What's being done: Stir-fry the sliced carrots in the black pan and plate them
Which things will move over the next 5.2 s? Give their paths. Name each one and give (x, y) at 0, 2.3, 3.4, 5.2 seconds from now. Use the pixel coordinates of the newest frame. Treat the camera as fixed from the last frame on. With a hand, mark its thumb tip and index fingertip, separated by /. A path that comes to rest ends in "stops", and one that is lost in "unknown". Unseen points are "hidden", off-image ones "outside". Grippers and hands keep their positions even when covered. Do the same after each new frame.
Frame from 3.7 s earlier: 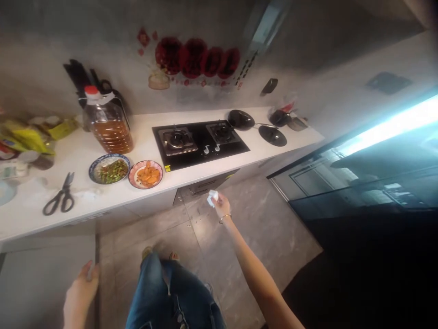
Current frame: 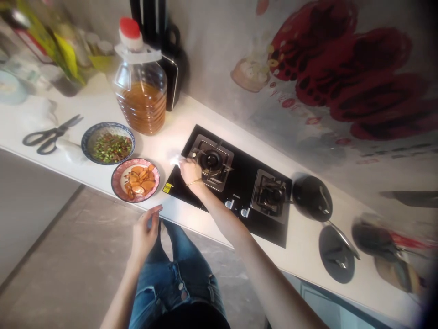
white wiping tissue: (177, 160) (175, 163) (217, 202) (282, 223)
left hand: (157, 213)/(161, 208) (153, 206)/(160, 202) (167, 214)/(172, 211) (203, 237)/(199, 231)
right hand: (181, 162)/(180, 161) (171, 172)/(171, 173) (211, 209)/(212, 199) (279, 227)/(279, 221)

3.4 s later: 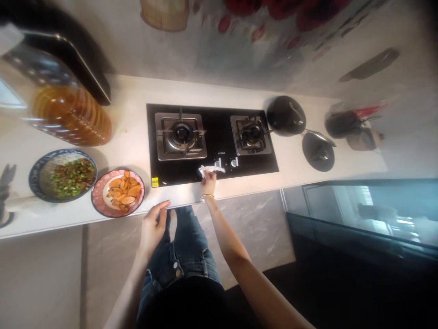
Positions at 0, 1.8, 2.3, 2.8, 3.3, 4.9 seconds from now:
white wiping tissue: (208, 170) (270, 155) (258, 164) (238, 154) (218, 143) (215, 153)
left hand: (165, 209)/(168, 203) (208, 207)/(204, 203) (242, 201)/(234, 199) (240, 204)/(235, 202) (225, 211)/(219, 207) (212, 216)/(207, 211)
right hand: (206, 179)/(203, 170) (269, 160)/(267, 155) (259, 163)/(256, 159) unknown

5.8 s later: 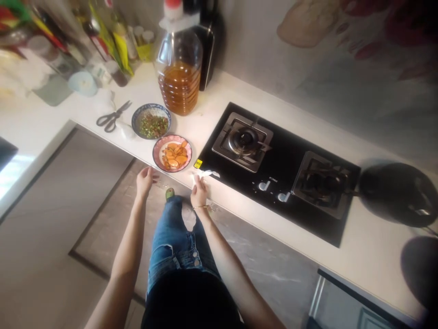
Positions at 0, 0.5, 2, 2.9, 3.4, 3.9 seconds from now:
white wiping tissue: (203, 175) (225, 182) (136, 136) hidden hidden (132, 97)
black-handled kitchen scissors: (114, 117) (114, 117) (114, 117) (112, 110) (101, 111) (71, 108)
crumpled white tissue wad: (126, 129) (126, 129) (102, 104) hidden hidden (53, 115)
left hand: (152, 167)/(153, 168) (167, 152)/(165, 151) (101, 107)/(98, 96) (107, 118)/(104, 101) (92, 118)/(89, 108) (64, 117)/(57, 110)
right hand: (198, 188)/(196, 176) (215, 190)/(216, 184) (132, 143)/(140, 137) unknown

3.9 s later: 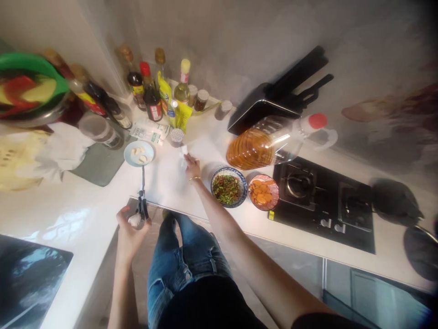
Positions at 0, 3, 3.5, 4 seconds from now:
black-handled kitchen scissors: (142, 197) (159, 203) (160, 199) (166, 197)
crumpled white tissue wad: (135, 220) (153, 226) (154, 222) (159, 221)
left hand: (149, 218)/(130, 208) (168, 224)/(151, 211) (170, 222)/(152, 208) (175, 222)/(159, 206)

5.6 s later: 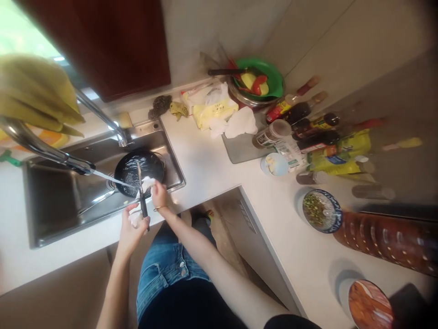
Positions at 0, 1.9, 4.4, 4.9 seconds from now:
white wiping tissue: (148, 184) hidden (80, 243) (109, 183)
black-handled kitchen scissors: (142, 192) (143, 188) (3, 296) (33, 255)
crumpled white tissue wad: (136, 217) (143, 205) outside (29, 280)
left hand: (150, 216)/(138, 206) (153, 200)/(141, 199) (7, 316)/(5, 310) (36, 274)/(32, 267)

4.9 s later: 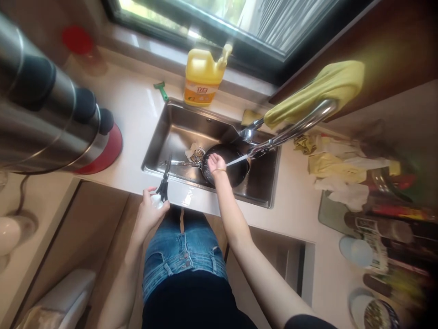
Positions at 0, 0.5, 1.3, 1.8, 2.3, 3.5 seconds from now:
black-handled kitchen scissors: (165, 182) (221, 164) (227, 169) (230, 168) (231, 168) (234, 173)
crumpled white tissue wad: (157, 200) (216, 173) (217, 175) (218, 177) (223, 178) (226, 182)
left hand: (167, 201)/(157, 189) (224, 179)/(212, 167) (229, 181)/(218, 167) (228, 180)/(218, 167) (231, 181)/(224, 169) (241, 188)/(228, 175)
right hand: (221, 156)/(216, 151) (226, 156)/(224, 157) (228, 151)/(226, 151) unknown

